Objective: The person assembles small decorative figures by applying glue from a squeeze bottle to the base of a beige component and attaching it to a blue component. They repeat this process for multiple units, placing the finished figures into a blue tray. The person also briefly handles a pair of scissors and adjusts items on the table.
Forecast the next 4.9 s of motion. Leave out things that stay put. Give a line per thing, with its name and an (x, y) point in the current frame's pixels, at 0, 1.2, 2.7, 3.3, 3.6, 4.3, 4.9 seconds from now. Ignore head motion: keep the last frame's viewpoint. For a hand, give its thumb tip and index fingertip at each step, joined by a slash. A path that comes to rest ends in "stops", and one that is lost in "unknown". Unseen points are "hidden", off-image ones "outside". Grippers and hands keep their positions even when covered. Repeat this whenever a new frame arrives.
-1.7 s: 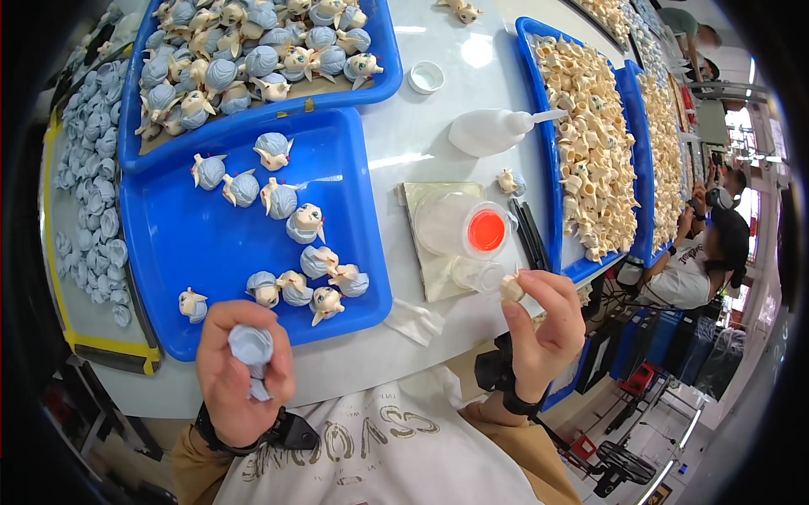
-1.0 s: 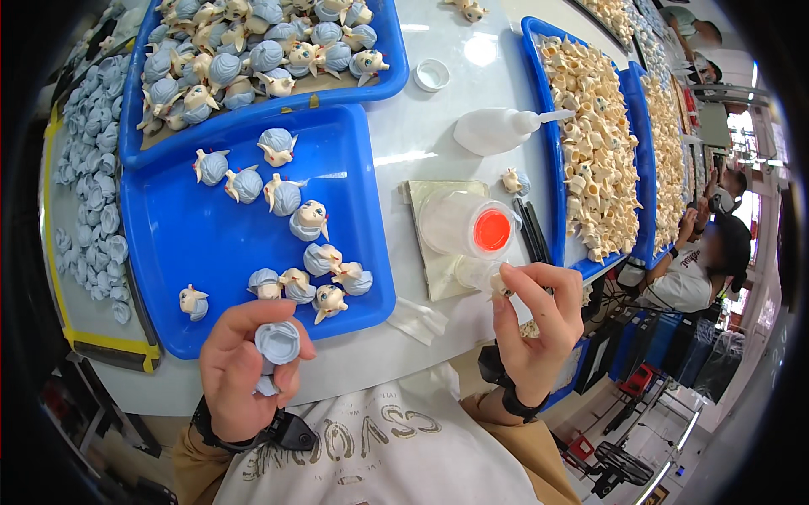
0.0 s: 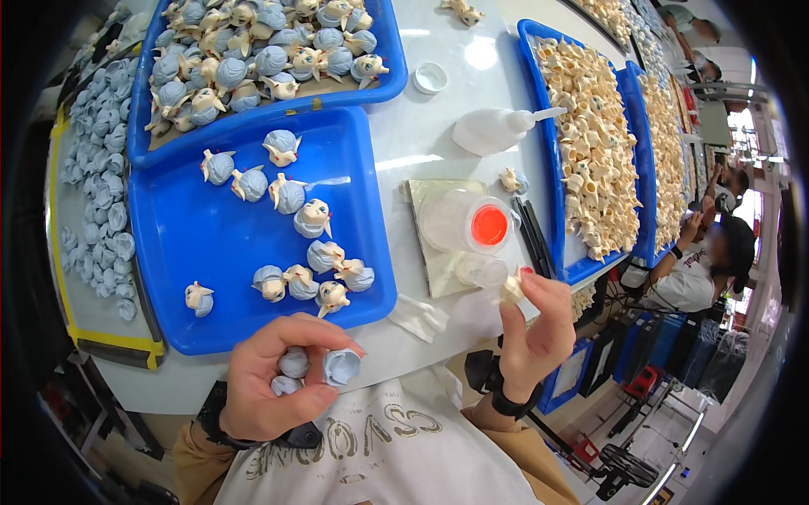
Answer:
beige figure head: (512, 289) (366, 366) (253, 307) stops
light blue hair shell: (341, 366) (364, 376) (242, 301) stops
beige figure head: hidden hidden (593, 238) (624, 287) (418, 387) (430, 411) (383, 397)
light blue hair shell: (293, 362) hidden hidden hidden (342, 346) (358, 379) (361, 400)
light blue hair shell: (286, 385) (308, 373) hidden hidden (297, 396) (292, 383) (309, 390)
left hand: (332, 394)/(339, 344) (352, 372)/(357, 321) unknown
right hand: (500, 303)/(526, 286) (349, 392)/(371, 343) (592, 241)/(602, 228) (620, 287)/(632, 276) (419, 407)/(420, 392) (405, 423)/(421, 390) (373, 419)/(385, 384)

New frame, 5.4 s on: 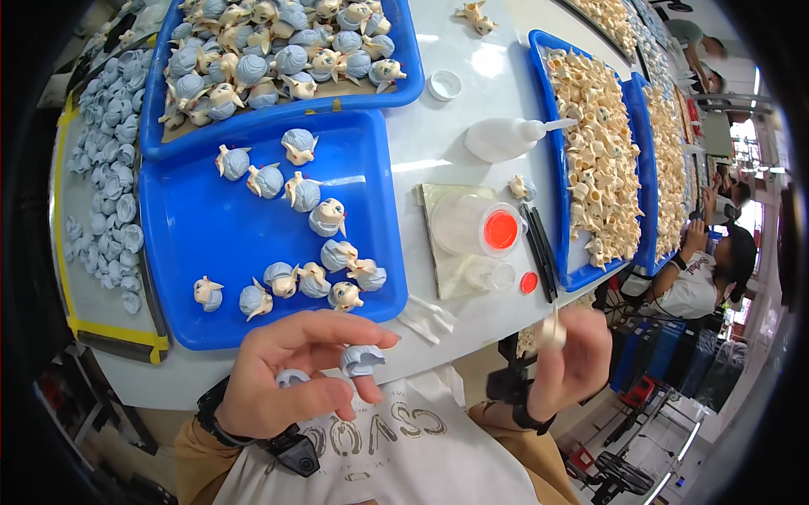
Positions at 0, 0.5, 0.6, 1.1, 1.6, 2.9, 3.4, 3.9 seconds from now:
beige figure head: (551, 335) (512, 285) (509, 284) (506, 283) (512, 286) (395, 379) (405, 370) (383, 398)
light blue hair shell: (362, 361) (354, 366) (353, 366) (356, 368) (361, 366) (378, 379) (406, 386) (372, 392)
light blue hair shell: (292, 377) (292, 369) (293, 369) (293, 372) (297, 368) hidden hidden (324, 384)
left hand: (350, 386)/(368, 331) (335, 379)/(359, 338) (333, 378)/(358, 341) (335, 382)/(362, 347) (340, 377)/(368, 354) (357, 365)/(383, 334) (370, 362)/(403, 363) (385, 407)/(391, 377)
right hand: (534, 342)/(562, 319) (504, 300)/(522, 274) (505, 301)/(522, 274) (506, 298)/(519, 272) (502, 298)/(525, 278) (369, 427)/(395, 347) (375, 399)/(401, 350) (364, 406)/(371, 364)

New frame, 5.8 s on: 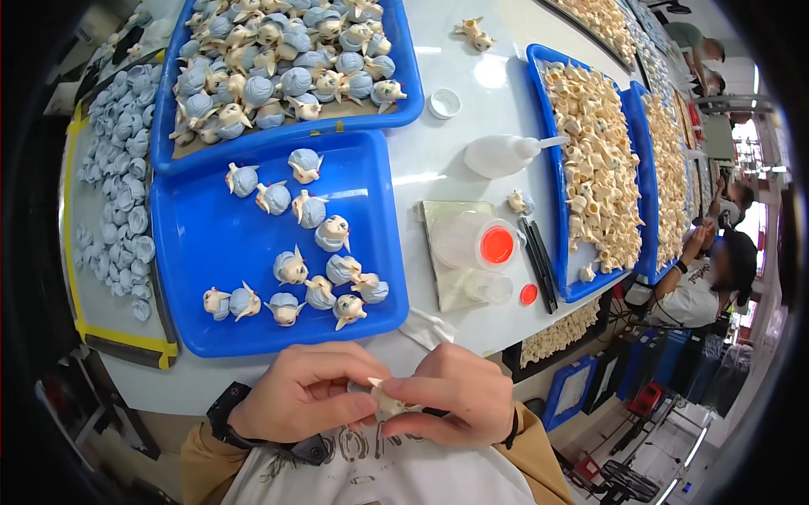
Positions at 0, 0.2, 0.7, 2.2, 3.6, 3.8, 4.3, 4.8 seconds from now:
beige figure head: (388, 400) (394, 402) (522, 300) (510, 296) (505, 291) (512, 299) (529, 319) (418, 412)
left hand: (371, 408)/(390, 391) (374, 407)/(395, 395) (371, 410)/(395, 367) (367, 416)/(381, 376) (361, 413)/(378, 366) (364, 407)/(378, 368) (365, 413)/(383, 366) (377, 411)/(374, 366)
right hand: (379, 430)/(393, 388) (394, 414)/(406, 386) (510, 312)/(531, 290) (497, 308)/(518, 284) (496, 301)/(516, 279) unknown

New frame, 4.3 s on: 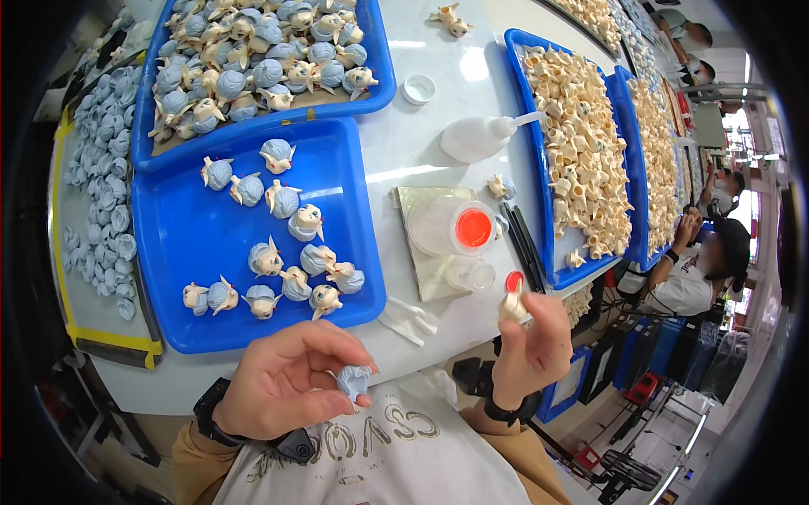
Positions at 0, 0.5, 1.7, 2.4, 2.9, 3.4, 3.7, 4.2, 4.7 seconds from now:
beige figure head: (513, 307) (396, 405) (371, 373) (375, 460) (264, 374) (245, 372) (236, 344) (250, 332) (263, 334)
light blue hair shell: (354, 380) (359, 379) (356, 376) (310, 382) (277, 385) (254, 387) (243, 361) (257, 348) (269, 351)
translucent glue squeeze bottle: (477, 138) (477, 138) (477, 138) (477, 138) (477, 138) (534, 133) (569, 286) (533, 344) (543, 339)
left hand: (343, 406)/(359, 358) (354, 404)/(349, 357) (358, 398)/(345, 352) (330, 478)/(350, 362) (272, 398)/(272, 347) (238, 394)/(256, 349) (229, 365)/(244, 303) (255, 359)/(254, 295) (267, 364)/(269, 303)
right hand: (486, 322)/(524, 299) (382, 435)/(399, 390) (355, 411)/(368, 341) (363, 457)/(354, 414) (548, 247)/(580, 185) (511, 145)/(528, 126) (554, 292)/(574, 264) (513, 355)/(532, 312) (529, 345)/(539, 308)

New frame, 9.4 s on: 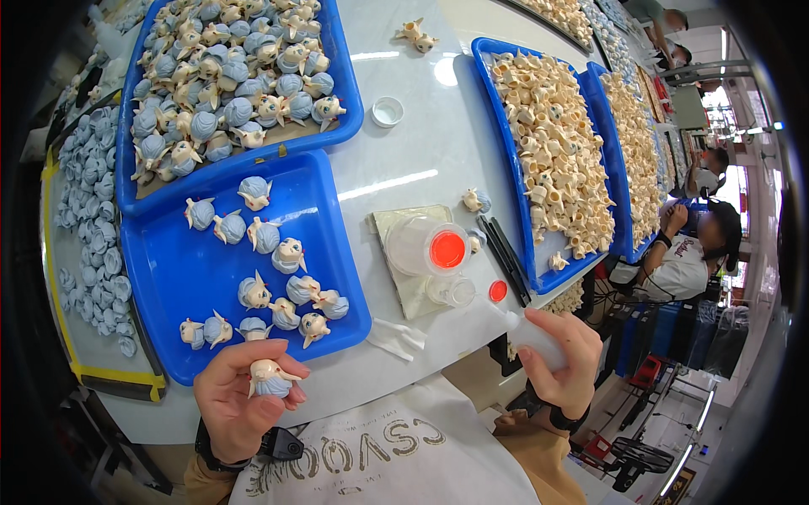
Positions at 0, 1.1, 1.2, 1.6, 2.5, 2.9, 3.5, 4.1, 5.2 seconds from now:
beige figure head: (267, 370) (219, 355) (212, 333) (199, 269) stops
light blue hair shell: (272, 386) (225, 367) (221, 345) (196, 256) stops
handful of light blue hair shells: hidden hidden hidden hidden hidden hidden (65, 217) (95, 119) (116, 120)
left hand: (274, 400)/(274, 340) (235, 382)/(213, 337) (225, 368)/(200, 319) (152, 404)/(89, 336) (116, 334)/(77, 262) (64, 171)/(61, 142) (69, 215)/(73, 196) (107, 119)/(104, 104) (122, 124)/(118, 114)

